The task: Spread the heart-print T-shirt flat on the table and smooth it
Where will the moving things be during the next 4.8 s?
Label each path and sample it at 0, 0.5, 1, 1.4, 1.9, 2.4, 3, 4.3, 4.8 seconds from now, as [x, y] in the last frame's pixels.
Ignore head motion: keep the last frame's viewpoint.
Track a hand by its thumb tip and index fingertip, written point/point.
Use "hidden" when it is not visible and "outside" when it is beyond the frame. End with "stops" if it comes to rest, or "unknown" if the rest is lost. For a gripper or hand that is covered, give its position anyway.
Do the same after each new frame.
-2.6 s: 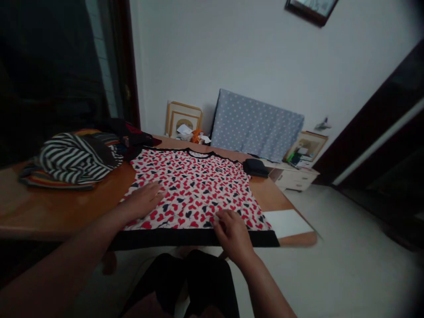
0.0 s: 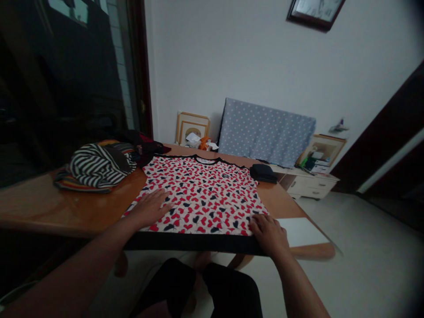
heart-print T-shirt: [201, 199] [199, 199] [199, 197] [198, 197] [199, 194] [196, 192] [195, 193] [191, 189] [193, 189]
left hand: [172, 206]/[168, 194] [173, 190]/[170, 191] [174, 179]/[172, 183] [171, 180]/[171, 181] [170, 180]/[172, 180] [170, 180]/[171, 181] [171, 181]/[172, 182] [171, 182]/[171, 183] [172, 183]/[171, 186]
right hand: [253, 223]/[254, 219] [245, 208]/[247, 207] [235, 193]/[235, 191] [229, 182]/[231, 183] [233, 174]/[235, 174] [225, 166]/[226, 165] [214, 165]/[214, 166] [191, 152]/[190, 155] [193, 154]/[192, 154]

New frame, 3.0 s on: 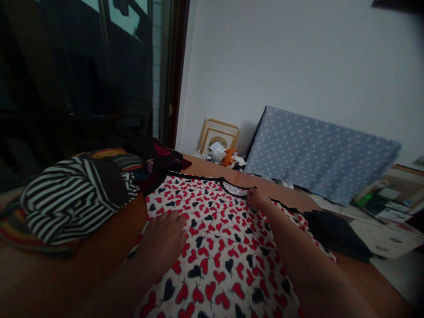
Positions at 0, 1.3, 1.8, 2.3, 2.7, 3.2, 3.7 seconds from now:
left hand: [184, 233]/[185, 229] [184, 237]/[184, 235] [185, 239]/[182, 242] [184, 238]/[182, 240] [181, 240]/[181, 240] [181, 239]/[182, 235] [174, 230]/[177, 228]
right hand: [250, 197]/[249, 196] [218, 173]/[217, 175] [221, 175]/[219, 174] [203, 175]/[201, 175] [188, 186]/[186, 185] [169, 192]/[170, 184] [187, 189]/[184, 190]

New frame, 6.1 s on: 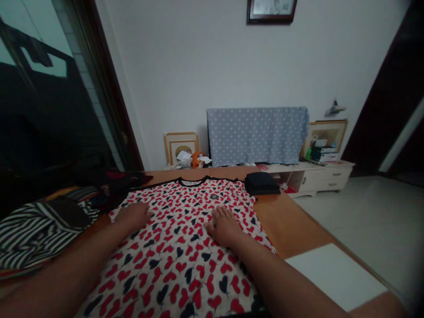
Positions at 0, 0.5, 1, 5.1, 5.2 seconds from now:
left hand: [151, 213]/[147, 214] [203, 205]/[202, 203] [204, 204]/[203, 201] stops
right hand: [205, 223]/[213, 210] [206, 224]/[213, 210] [213, 217]/[216, 207] [240, 174]/[242, 174] [242, 179]/[243, 180]

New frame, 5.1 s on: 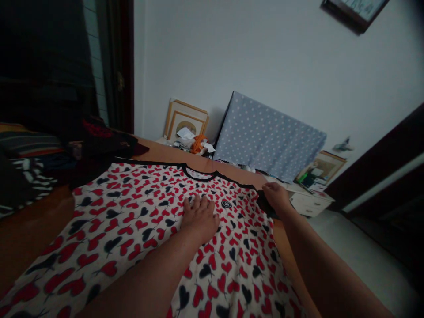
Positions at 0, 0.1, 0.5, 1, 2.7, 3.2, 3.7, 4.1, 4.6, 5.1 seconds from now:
heart-print T-shirt: [172, 238] [173, 239] [173, 239] [174, 245] [178, 259] [185, 257] [184, 261] [182, 264] [185, 264] [183, 268]
right hand: [265, 188]/[264, 187] [269, 196]/[266, 196] [267, 238]/[264, 229] [275, 265]/[271, 245] [195, 243]/[204, 216] [205, 235]/[210, 215] [181, 257]/[186, 233] [168, 268]/[179, 237] [167, 269]/[179, 237] [169, 266]/[181, 237]

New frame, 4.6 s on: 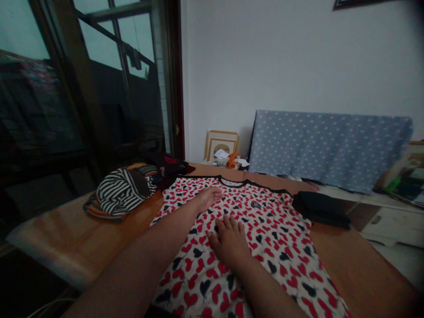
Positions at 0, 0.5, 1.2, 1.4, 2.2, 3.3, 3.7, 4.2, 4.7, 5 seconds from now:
heart-print T-shirt: [222, 237] [219, 239] [215, 233] [214, 234] [210, 233] [209, 231] [210, 232] [210, 232] stops
left hand: [220, 189]/[220, 193] [184, 199]/[184, 202] [182, 214]/[185, 207] [182, 215]/[184, 207] [175, 208]/[179, 206] [161, 199]/[165, 200] [163, 200]/[167, 196] [167, 204]/[169, 199] [167, 203]/[170, 195] [168, 205]/[172, 200]
right hand: [210, 233]/[217, 219] [211, 232]/[218, 221] [222, 232]/[222, 236] [221, 234]/[222, 234] [220, 236]/[221, 234] stops

